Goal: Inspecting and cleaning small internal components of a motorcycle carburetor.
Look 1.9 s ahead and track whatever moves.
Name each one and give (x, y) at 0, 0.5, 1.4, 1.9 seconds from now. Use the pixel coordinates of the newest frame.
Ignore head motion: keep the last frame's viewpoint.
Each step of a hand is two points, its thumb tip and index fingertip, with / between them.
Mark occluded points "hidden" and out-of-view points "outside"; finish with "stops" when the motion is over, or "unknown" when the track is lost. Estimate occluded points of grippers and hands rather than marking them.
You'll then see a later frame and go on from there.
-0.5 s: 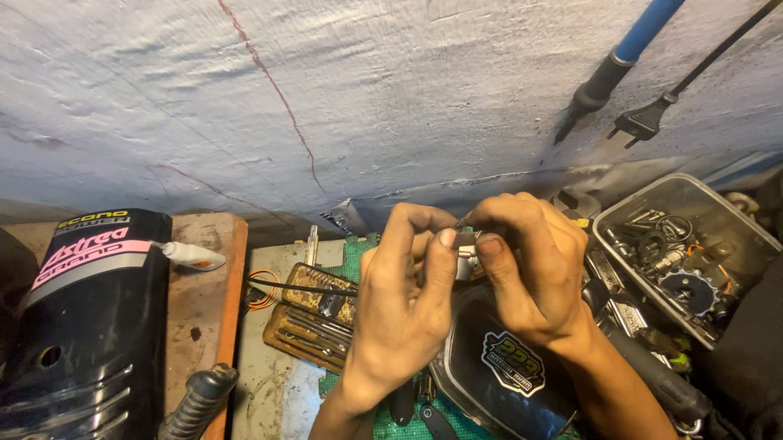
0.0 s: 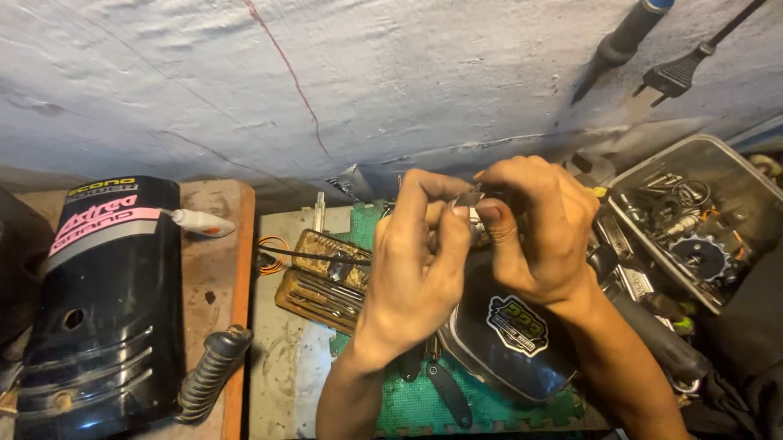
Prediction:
small metal carburetor part: (469, 203) (470, 203) (479, 179) (488, 193)
left hand: (463, 204)/(462, 197) (466, 215)/(463, 203) (475, 190)/(463, 190) (469, 201)/(469, 193)
right hand: (476, 196)/(495, 173) (479, 201)/(491, 175) (486, 181)/(498, 166) (492, 190)/(507, 167)

